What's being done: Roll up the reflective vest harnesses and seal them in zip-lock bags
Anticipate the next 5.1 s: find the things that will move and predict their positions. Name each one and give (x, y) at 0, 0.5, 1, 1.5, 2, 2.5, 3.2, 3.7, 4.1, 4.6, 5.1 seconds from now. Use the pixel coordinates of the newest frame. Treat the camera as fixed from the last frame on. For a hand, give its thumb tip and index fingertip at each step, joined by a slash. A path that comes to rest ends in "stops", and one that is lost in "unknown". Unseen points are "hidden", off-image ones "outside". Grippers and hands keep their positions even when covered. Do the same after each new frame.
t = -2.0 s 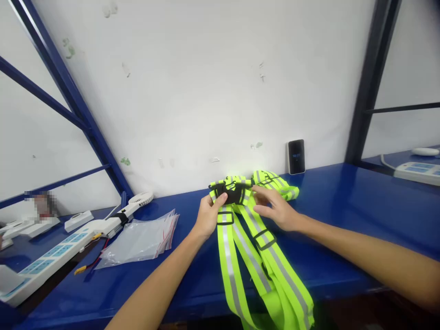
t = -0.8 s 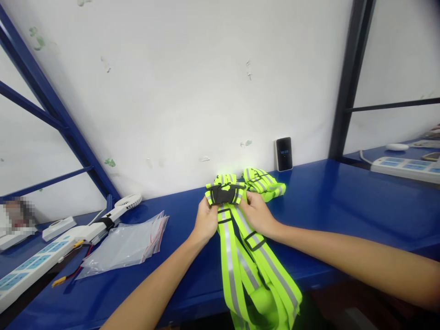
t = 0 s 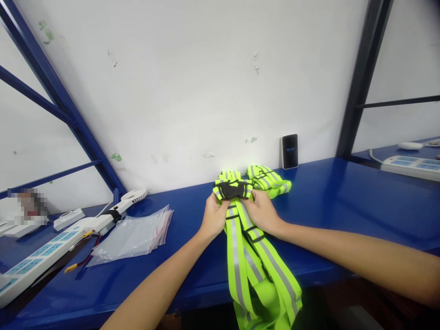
left hand: (232, 196)/(231, 189) (234, 196)/(234, 191) (232, 197)/(231, 191) (231, 201)/(231, 195) (234, 199)/(226, 187) (232, 199)/(225, 185) (226, 193)/(219, 186) (226, 194)/(221, 185) (227, 195)/(222, 186) (228, 201)/(219, 186) (230, 197)/(229, 190)
right hand: (240, 195)/(242, 203) (243, 194)/(249, 202) (235, 201)/(232, 196) (232, 199)/(231, 204) (235, 200)/(233, 188) (236, 198)/(240, 195) (233, 203)/(233, 191) (231, 205)/(233, 191) (232, 205)/(233, 191) (237, 193)/(230, 187) (237, 196)/(235, 178)

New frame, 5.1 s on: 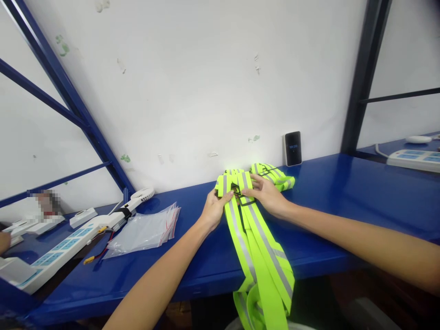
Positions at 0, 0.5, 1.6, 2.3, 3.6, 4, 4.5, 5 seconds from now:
neon yellow reflective vest harness: (252, 235) (248, 236) (244, 230) (241, 227) (243, 222) (243, 223) (246, 226) (236, 221)
left hand: (235, 192)/(233, 186) (234, 194)/(231, 184) (233, 192)/(233, 185) (236, 198)/(233, 188) (227, 185)/(227, 179) (228, 186)/(226, 181) (234, 194)/(231, 187) (234, 193)/(232, 185)
right hand: (242, 191)/(239, 175) (239, 195)/(235, 185) (247, 178)/(234, 186) (241, 194)/(238, 174) (237, 200)/(237, 198) (238, 200)/(246, 200) (239, 203)/(233, 192) (239, 203)/(237, 192)

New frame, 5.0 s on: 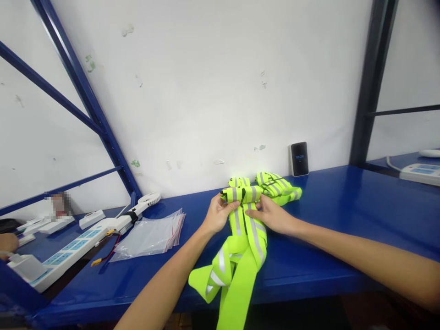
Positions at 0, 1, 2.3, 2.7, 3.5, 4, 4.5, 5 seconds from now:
neon yellow reflective vest harness: (242, 231) (242, 230) (245, 230) (239, 228) (238, 219) (235, 221) (241, 222) (241, 216)
left hand: (240, 202)/(238, 194) (241, 203)/(237, 194) (246, 209)/(245, 201) (246, 212)/(243, 199) (234, 197)/(229, 190) (240, 203)/(232, 191) (243, 208)/(242, 197) (243, 207)/(234, 190)
right hand: (245, 212)/(244, 201) (245, 206)/(241, 196) (253, 206)/(249, 179) (248, 209)/(246, 182) (243, 211)/(245, 215) (243, 212)/(242, 213) (253, 191)/(242, 197) (251, 196)/(245, 189)

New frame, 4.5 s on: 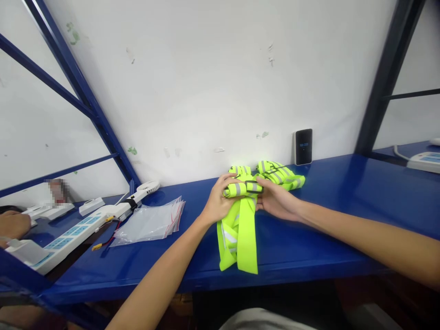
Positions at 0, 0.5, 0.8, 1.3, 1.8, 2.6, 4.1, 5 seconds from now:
neon yellow reflective vest harness: (241, 209) (241, 204) (242, 201) (241, 200) (242, 197) (239, 195) (245, 189) (240, 194)
left hand: (243, 196)/(243, 184) (244, 194)/(234, 177) (246, 197)/(247, 189) (250, 200)/(249, 193) (252, 201)/(250, 190) (242, 204)/(244, 193) (243, 196)/(246, 193) (230, 187)/(238, 183)
right hand: (255, 178)/(242, 184) (252, 183)/(246, 176) (252, 183)/(246, 171) (250, 187)/(246, 173) (251, 183)/(248, 172) (246, 196)/(245, 169) (250, 183)/(252, 167) (255, 197)/(243, 177)

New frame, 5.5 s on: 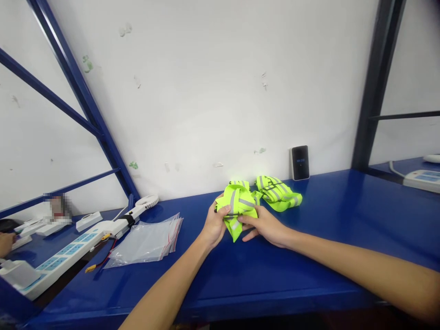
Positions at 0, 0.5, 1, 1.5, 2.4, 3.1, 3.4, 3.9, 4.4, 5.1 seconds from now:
neon yellow reflective vest harness: (236, 209) (235, 207) (239, 205) (243, 205) (246, 213) (247, 210) (245, 212) (245, 212) (245, 209) (245, 215)
left hand: (231, 206)/(230, 193) (234, 209)/(225, 189) (241, 216)/(235, 192) (238, 215)/(241, 198) (238, 223)/(242, 204) (244, 220)/(238, 198) (246, 229)/(240, 201) (240, 211)/(242, 207) (242, 212)/(227, 191) (237, 206)/(235, 193)
right hand: (237, 218)/(234, 210) (239, 218)/(236, 210) (250, 216)/(241, 210) (254, 196)/(241, 193) (248, 224)/(241, 202) (248, 224)/(241, 198) (248, 228)/(239, 202) (244, 224)/(240, 203) (245, 221)/(242, 208) (247, 217)/(241, 209)

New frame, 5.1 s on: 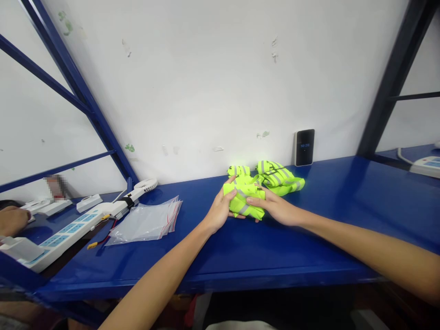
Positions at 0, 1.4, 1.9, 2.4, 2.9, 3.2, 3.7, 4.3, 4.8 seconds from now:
neon yellow reflective vest harness: (245, 198) (247, 198) (246, 197) (247, 189) (244, 200) (242, 198) (249, 184) (242, 202) (239, 210)
clear zip-lock bag: (144, 222) (144, 222) (144, 222) (144, 222) (150, 221) (165, 204) (210, 218) (204, 208) (200, 215)
left hand: (236, 189)/(234, 177) (236, 190)/(232, 177) (234, 188)/(230, 174) (190, 211)/(195, 180) (173, 232)/(182, 195) (183, 219)/(186, 178) (234, 241)/(228, 215) (231, 225)/(225, 202) (239, 234)/(238, 182)
right hand: (246, 199)/(240, 192) (246, 197)/(237, 184) (247, 201)/(239, 179) (249, 195)/(244, 175) (248, 206)/(237, 187) (252, 212)/(236, 192) (255, 193)/(249, 172) (248, 211)/(234, 191) (247, 220)/(230, 199)

